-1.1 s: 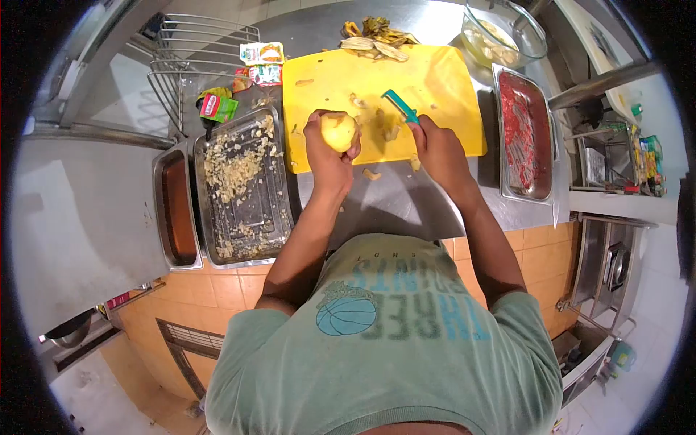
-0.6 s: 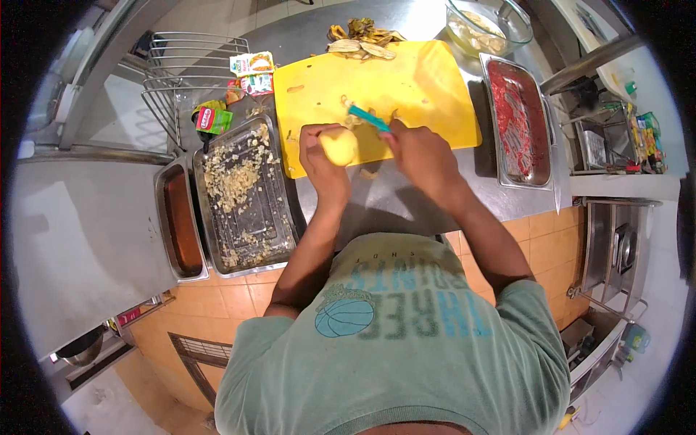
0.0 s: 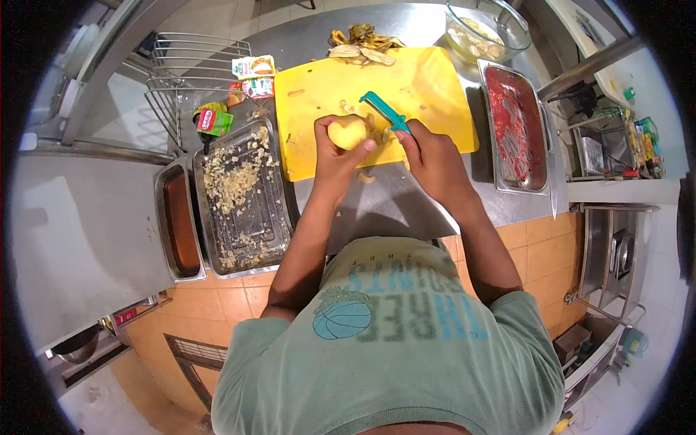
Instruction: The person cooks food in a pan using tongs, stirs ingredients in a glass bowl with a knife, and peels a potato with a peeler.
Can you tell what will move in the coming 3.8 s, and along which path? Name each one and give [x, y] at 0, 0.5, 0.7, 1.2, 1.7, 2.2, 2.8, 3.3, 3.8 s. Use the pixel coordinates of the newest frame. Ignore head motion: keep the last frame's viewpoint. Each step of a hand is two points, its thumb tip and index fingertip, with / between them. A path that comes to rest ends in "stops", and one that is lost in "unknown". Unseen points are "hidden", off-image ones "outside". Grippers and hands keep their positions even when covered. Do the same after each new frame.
peeled yellow potato: [347, 133] [346, 135] [341, 136] [338, 134] [346, 144] [331, 145] [327, 134] [336, 137] [332, 139]
teal vegetable peeler: [387, 113] [381, 126] [359, 137] [356, 127] [385, 111] [344, 144] [333, 139] [370, 114] [339, 133]
left hand: [365, 135]/[348, 117] [370, 151]/[348, 122] [370, 145]/[342, 122] [363, 136]/[335, 121] [332, 130]/[341, 127] [311, 136]/[332, 123] [302, 127]/[327, 116] [309, 125]/[327, 122] [306, 129]/[318, 127]
right hand: [398, 135]/[408, 138] [397, 147]/[408, 147] [376, 156]/[388, 153] [379, 144]/[389, 139] [397, 130]/[407, 134] [361, 160]/[368, 152] [351, 157]/[362, 149] [383, 131]/[394, 132] [357, 152]/[371, 150]

